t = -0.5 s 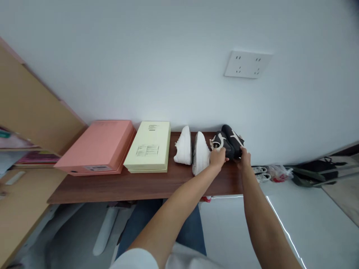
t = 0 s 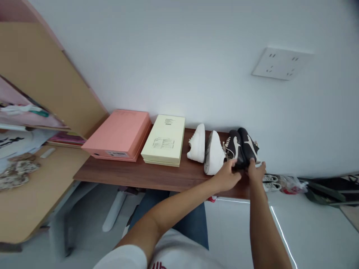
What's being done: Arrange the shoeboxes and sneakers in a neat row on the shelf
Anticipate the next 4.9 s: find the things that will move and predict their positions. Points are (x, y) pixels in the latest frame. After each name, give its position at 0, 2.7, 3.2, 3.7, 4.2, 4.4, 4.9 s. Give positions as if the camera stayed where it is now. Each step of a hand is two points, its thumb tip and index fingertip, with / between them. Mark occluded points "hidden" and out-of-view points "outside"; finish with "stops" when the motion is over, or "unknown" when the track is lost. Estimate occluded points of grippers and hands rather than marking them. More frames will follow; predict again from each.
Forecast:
pink shoebox: (119, 135) (111, 135) (96, 133) (98, 135) (115, 136) (110, 134) (105, 136)
left hand: (239, 178)/(235, 161) (91, 137)/(99, 140) (80, 134)/(84, 134) (72, 128)/(94, 134) (98, 149)/(106, 149) (90, 146)/(95, 144) (89, 144)/(90, 138)
right hand: (251, 160)/(262, 162) (124, 143)/(130, 144) (105, 142)/(122, 138) (102, 143)/(123, 132) (120, 146)/(129, 137) (119, 144)/(128, 139) (115, 153)/(123, 146)

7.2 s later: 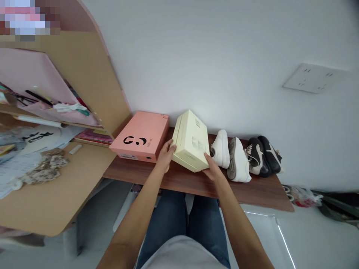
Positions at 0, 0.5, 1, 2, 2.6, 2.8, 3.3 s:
pale yellow shoebox: (191, 140) (187, 142) (190, 142) (187, 142) stops
left hand: (174, 145)/(172, 140) (177, 146)/(176, 138) (172, 146)/(179, 145) (173, 149)/(169, 144) stops

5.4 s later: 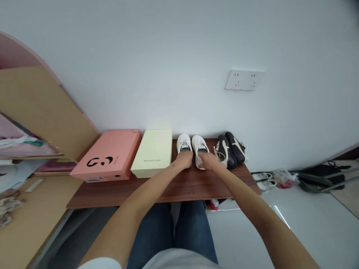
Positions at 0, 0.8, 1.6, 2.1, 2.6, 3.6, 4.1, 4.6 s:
pink shoebox: (109, 155) (109, 155) (109, 155) (109, 155) (109, 155) (109, 155) (110, 155) (95, 156)
black sneaker with cream stripe: (224, 152) (224, 152) (222, 148) (217, 147) (219, 146) (217, 151) stops
right hand: (199, 167)/(201, 160) (198, 162)/(200, 156) (237, 159)/(240, 154) (234, 163)/(234, 156) (234, 162)/(234, 156) (173, 230)/(169, 226) (116, 168)/(127, 167) (111, 189)/(114, 190)

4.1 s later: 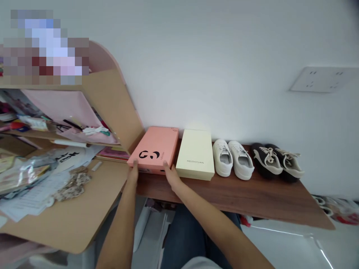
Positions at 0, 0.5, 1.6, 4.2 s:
pink shoebox: (155, 149) (148, 149) (156, 149) (156, 149)
left hand: (135, 158)/(135, 159) (148, 156)/(126, 146) (194, 160)/(181, 151) (268, 202)/(259, 184)
right hand: (164, 162)/(169, 163) (161, 182)/(159, 182) (209, 166)/(203, 164) (312, 175)/(317, 177)

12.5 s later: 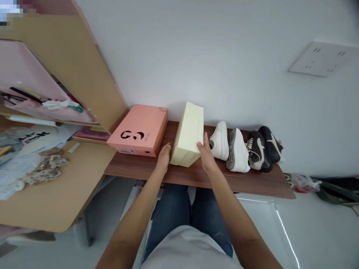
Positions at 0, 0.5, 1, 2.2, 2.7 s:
left hand: (169, 146)/(170, 143) (174, 148)/(177, 147) (173, 144)/(169, 140) (174, 142)/(169, 139) (195, 145)/(190, 135)
right hand: (199, 142)/(206, 133) (209, 145)/(209, 138) (197, 147)/(196, 144) (195, 145)/(197, 141) (245, 147)/(239, 140)

